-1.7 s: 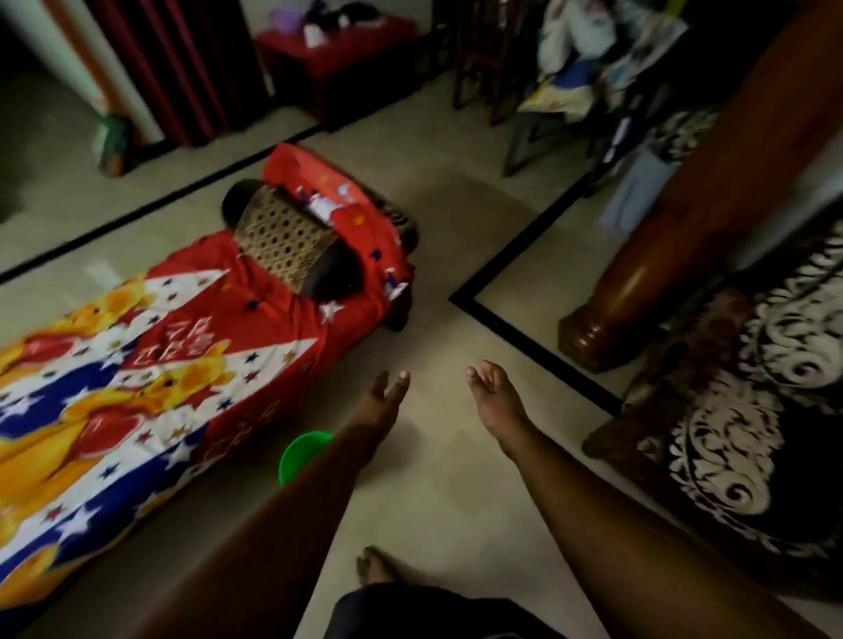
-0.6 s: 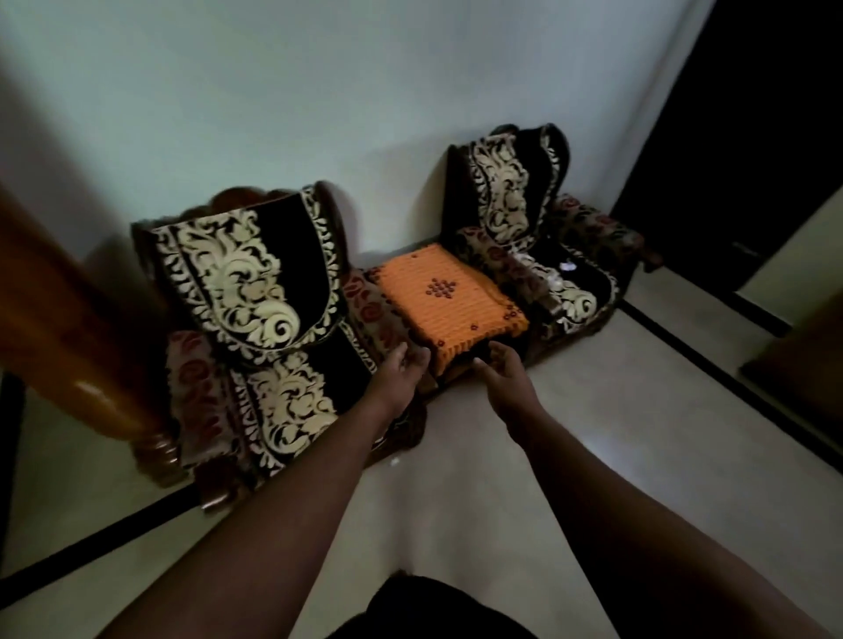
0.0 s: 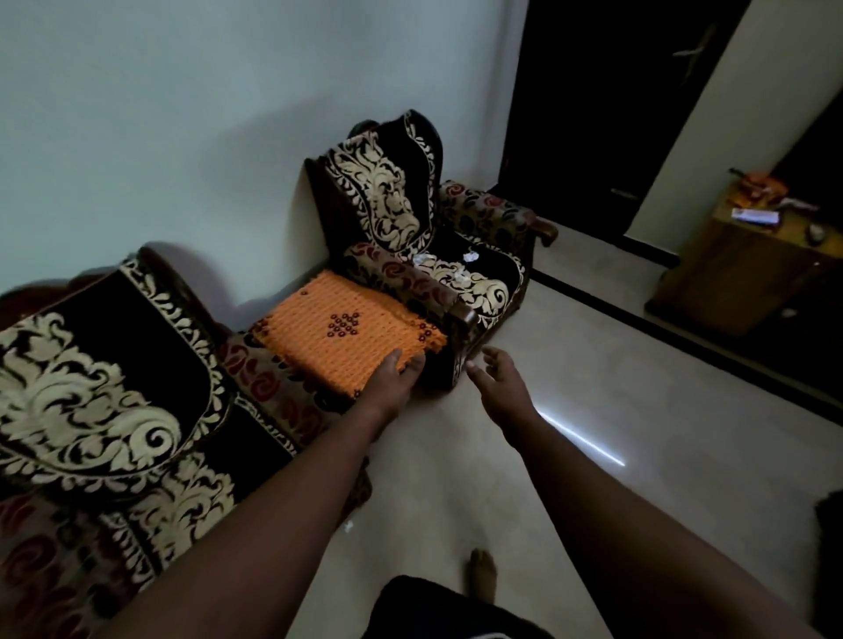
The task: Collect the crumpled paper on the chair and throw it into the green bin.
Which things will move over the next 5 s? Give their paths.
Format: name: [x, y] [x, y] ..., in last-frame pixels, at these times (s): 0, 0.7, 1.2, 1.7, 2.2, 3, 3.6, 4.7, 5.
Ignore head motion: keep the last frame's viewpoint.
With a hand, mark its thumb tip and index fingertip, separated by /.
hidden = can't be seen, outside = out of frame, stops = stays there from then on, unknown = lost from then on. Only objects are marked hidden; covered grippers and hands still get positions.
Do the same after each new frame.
left hand: [424, 348]/[400, 345] [445, 255]/[423, 261] [427, 230]/[411, 241] [456, 201]/[438, 220] [453, 203]/[436, 219] [437, 264]/[425, 260] [436, 263]/[425, 254] [433, 255]/[425, 245] [429, 255]/[420, 245]
right hand: [466, 363]/[483, 348] [478, 266]/[486, 261] [457, 237]/[467, 235] [477, 214]/[483, 216] [469, 212]/[475, 214] [452, 270]/[456, 268] [454, 284]/[451, 287] [466, 259]/[465, 258] [466, 263]/[466, 256]

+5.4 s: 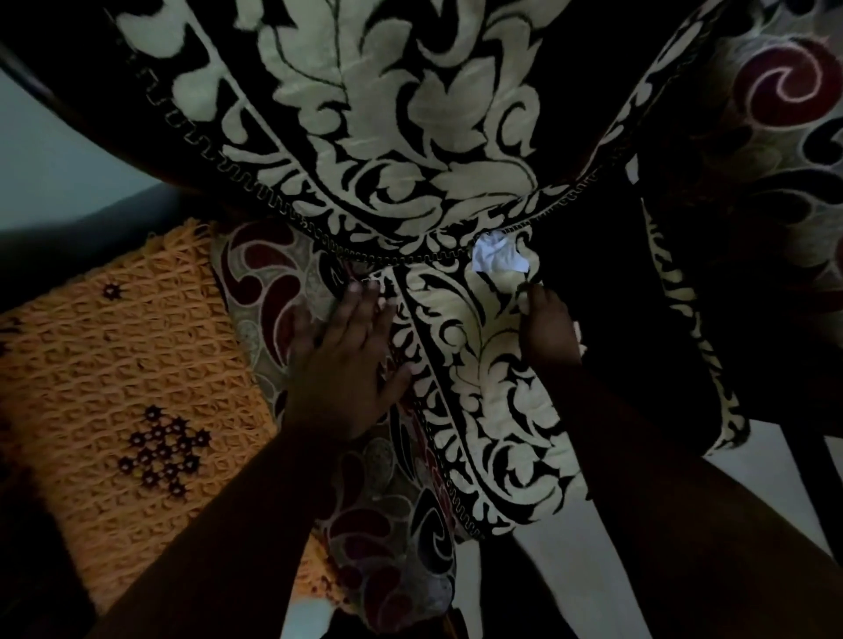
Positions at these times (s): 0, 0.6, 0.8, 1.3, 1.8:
crumpled white paper: [499, 254] [482, 279] [479, 290] [470, 320] [459, 359]
left hand: [412, 359]/[388, 296] [398, 354]/[371, 297] [398, 353]/[373, 297] [395, 354]/[373, 298] [399, 364]/[369, 299]
right hand: [530, 317]/[527, 293] [486, 318]/[481, 296] [470, 331]/[464, 307] [447, 341]/[444, 309] [450, 363]/[453, 374]

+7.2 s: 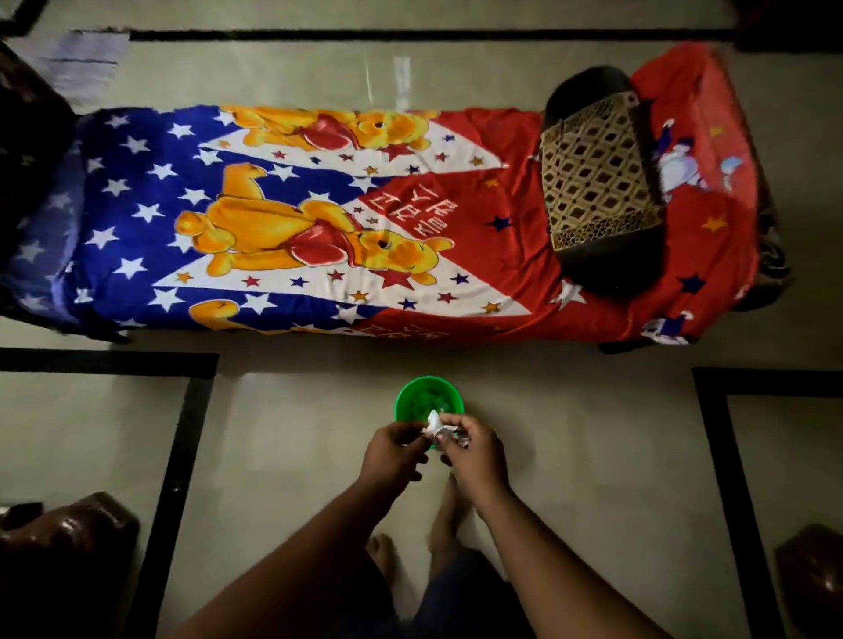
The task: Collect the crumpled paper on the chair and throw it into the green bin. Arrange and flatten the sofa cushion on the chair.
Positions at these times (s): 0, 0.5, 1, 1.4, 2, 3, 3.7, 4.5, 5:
left hand: [432, 437]/[434, 434] [434, 410]/[433, 406] [426, 414]/[412, 407] [416, 388]/[403, 390] [635, 513]/[619, 461] outside outside outside unknown

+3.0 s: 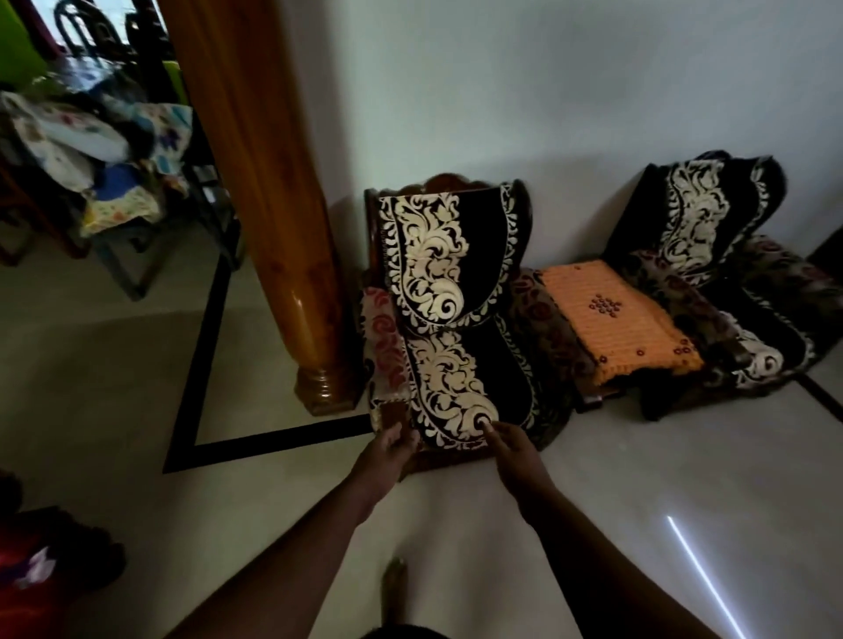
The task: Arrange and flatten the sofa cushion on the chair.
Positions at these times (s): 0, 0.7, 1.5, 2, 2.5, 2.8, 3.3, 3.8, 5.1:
black and cream floral seat cover: [468, 386] [468, 386] [468, 386] [465, 385] [462, 383] [453, 376] [460, 370] [488, 392] [459, 498]
left hand: [419, 429]/[402, 421] [462, 370]/[447, 376] [446, 401]/[416, 406] unknown
right hand: [486, 429]/[486, 429] [522, 363]/[520, 371] [513, 390]/[527, 384] unknown

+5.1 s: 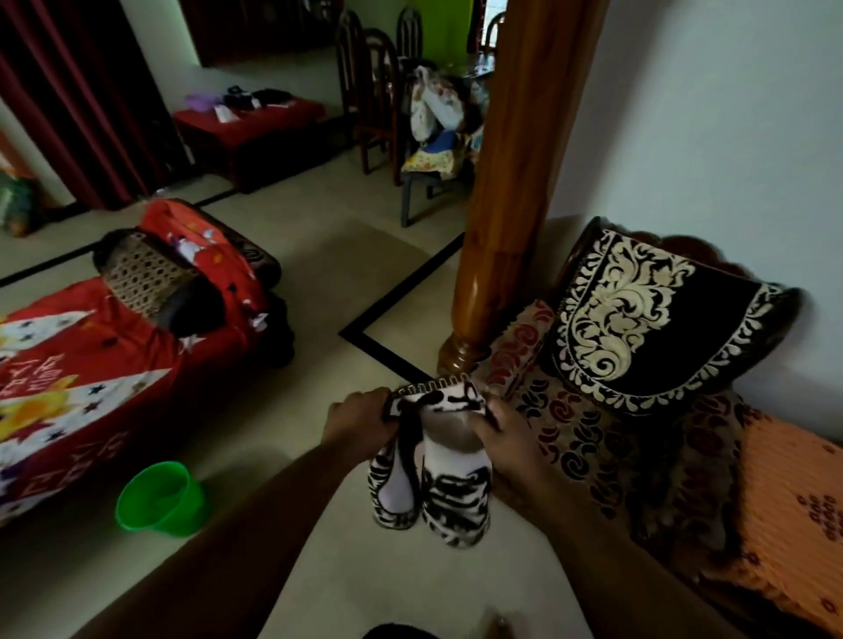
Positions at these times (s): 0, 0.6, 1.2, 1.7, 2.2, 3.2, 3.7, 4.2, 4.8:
black and cream floral seat cover: [435, 455] [325, 506] [344, 508] [369, 476] [358, 467] [412, 512] [381, 502] [374, 506] [375, 499]
left hand: [398, 415]/[391, 406] [285, 397]/[303, 378] [247, 471]/[250, 467] [251, 430]/[255, 429] [242, 416]/[249, 401] [285, 451]/[287, 446] [324, 440]/[314, 445] [343, 452]/[354, 444] [314, 451]/[323, 437]
right hand: [467, 416]/[473, 404] [364, 503]/[392, 475] [392, 426]/[396, 439] [429, 380]/[434, 387] [439, 391]/[437, 390] [438, 418]/[443, 429] [403, 413]/[411, 414] [378, 452]/[397, 434] [457, 430]/[456, 430]

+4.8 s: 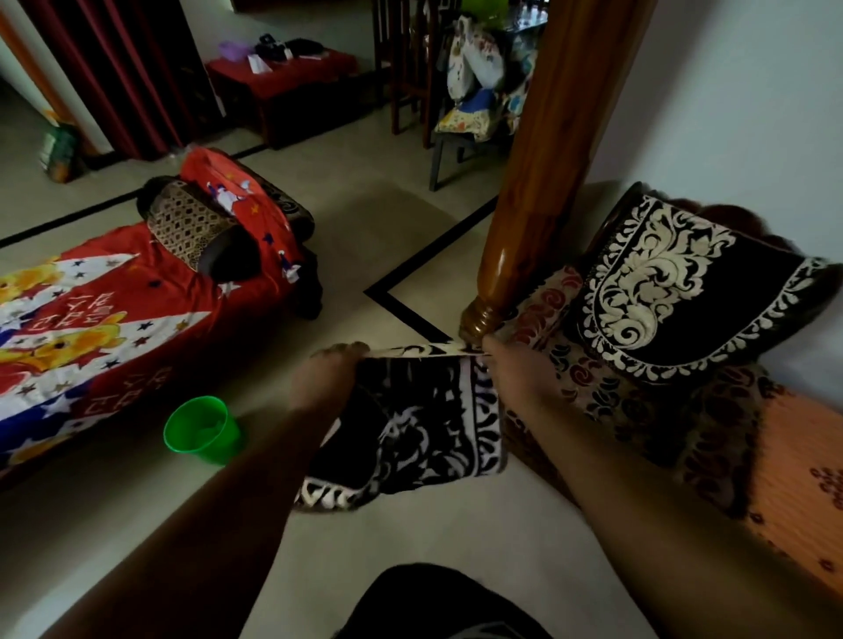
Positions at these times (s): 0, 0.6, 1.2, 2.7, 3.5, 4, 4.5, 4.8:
black and cream floral seat cover: [411, 424] [418, 440] [510, 450] [640, 409] [650, 359] [643, 360] [617, 380] [613, 382]
left hand: [360, 376]/[367, 365] [437, 358]/[449, 342] [479, 382]/[471, 369] [610, 324]/[588, 321] [624, 315]/[613, 317] [615, 314]/[607, 313] [582, 330]/[586, 327] [593, 337]/[603, 329]
right hand: [492, 365]/[491, 366] [426, 389]/[436, 375] [547, 381]/[563, 400] [735, 427]/[747, 425] [702, 369]/[707, 377] [703, 361]/[702, 363] [676, 380]/[681, 371] [655, 384]/[666, 371]

